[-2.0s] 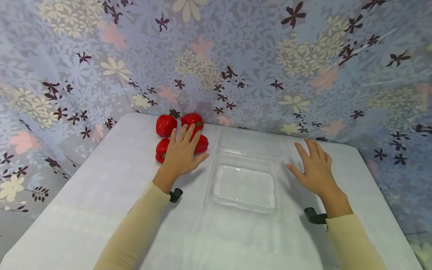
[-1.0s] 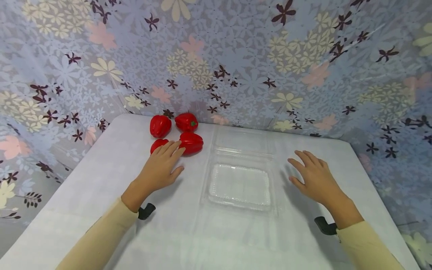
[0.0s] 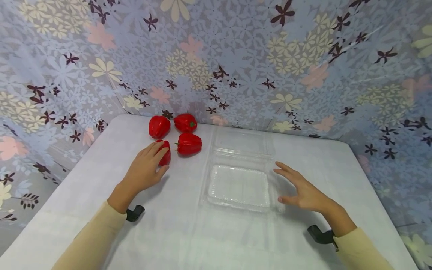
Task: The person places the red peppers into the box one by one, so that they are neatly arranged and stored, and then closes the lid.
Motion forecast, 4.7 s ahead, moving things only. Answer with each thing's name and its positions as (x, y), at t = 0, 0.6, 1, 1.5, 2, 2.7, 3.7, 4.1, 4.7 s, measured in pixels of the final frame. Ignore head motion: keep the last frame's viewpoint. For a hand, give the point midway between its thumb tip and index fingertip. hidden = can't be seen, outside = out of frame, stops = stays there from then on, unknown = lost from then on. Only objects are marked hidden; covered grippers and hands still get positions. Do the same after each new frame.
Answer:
red bell pepper: (161, 153) (161, 154) (160, 156) (158, 157) (157, 158) (156, 158) (183, 150) (201, 155) (216, 155)
left hand: (174, 158) (169, 154) (166, 156) (162, 156) (163, 157) (164, 157) (190, 150) (209, 153) (226, 155)

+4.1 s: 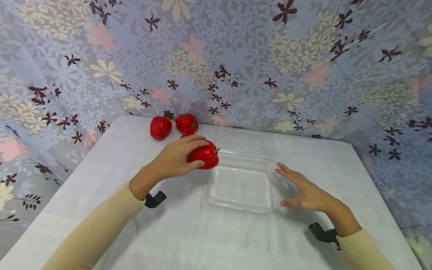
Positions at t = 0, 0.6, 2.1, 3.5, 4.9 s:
red bell pepper: (203, 155) (218, 156) (241, 170) (252, 176) (259, 174)
left hand: (211, 153) (228, 155) (250, 166) (261, 175) (265, 171)

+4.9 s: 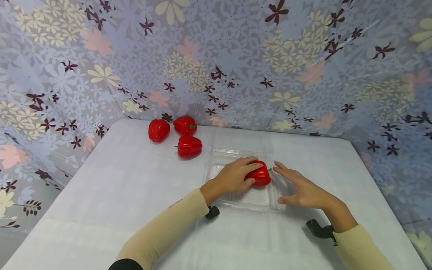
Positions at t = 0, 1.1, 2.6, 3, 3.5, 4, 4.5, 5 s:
red bell pepper: (159, 130) (159, 130) (158, 131) (158, 130) (159, 131) (159, 135) (156, 145) (157, 146)
left hand: (263, 171) (225, 159) (161, 132) (164, 130) (163, 131) (164, 134) (162, 144) (164, 142)

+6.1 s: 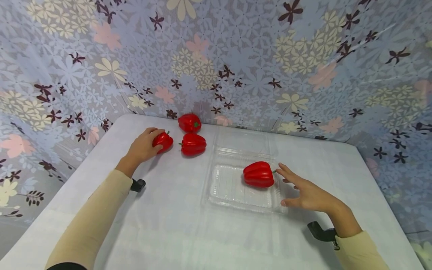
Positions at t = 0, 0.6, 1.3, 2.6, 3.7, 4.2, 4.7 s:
red bell pepper: (161, 143) (162, 142) (162, 142) (161, 142) (172, 135) (198, 142) (219, 155)
left hand: (170, 139) (169, 138) (169, 139) (168, 138) (181, 133) (204, 140) (226, 153)

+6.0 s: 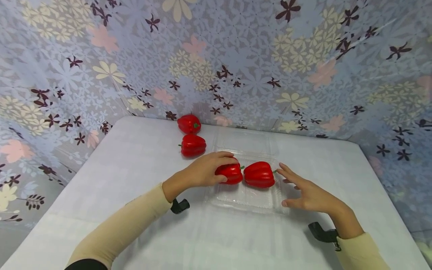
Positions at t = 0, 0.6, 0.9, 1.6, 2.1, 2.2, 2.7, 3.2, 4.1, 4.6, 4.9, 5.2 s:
red bell pepper: (193, 146) (193, 146) (193, 146) (193, 146) (193, 146) (193, 146) (193, 146) (193, 146) (195, 155) (192, 159) (191, 159) (189, 157)
left hand: (238, 172) (239, 174) (238, 173) (238, 171) (234, 164) (229, 155) (182, 124) (192, 136) (200, 150) (202, 152) (200, 150) (197, 153)

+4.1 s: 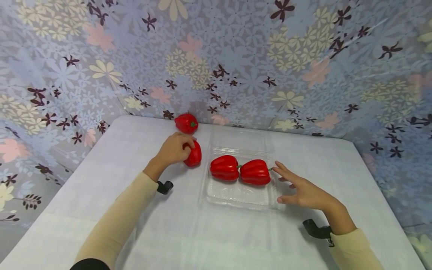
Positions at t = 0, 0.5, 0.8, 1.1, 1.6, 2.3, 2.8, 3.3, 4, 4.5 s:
red bell pepper: (192, 153) (189, 157) (188, 157) (186, 155) (185, 154) (184, 154) (184, 154) (186, 155) (199, 160) (209, 168)
left hand: (197, 148) (199, 150) (197, 148) (195, 152) (196, 155) (193, 155) (194, 155) (194, 156) (208, 160) (219, 168)

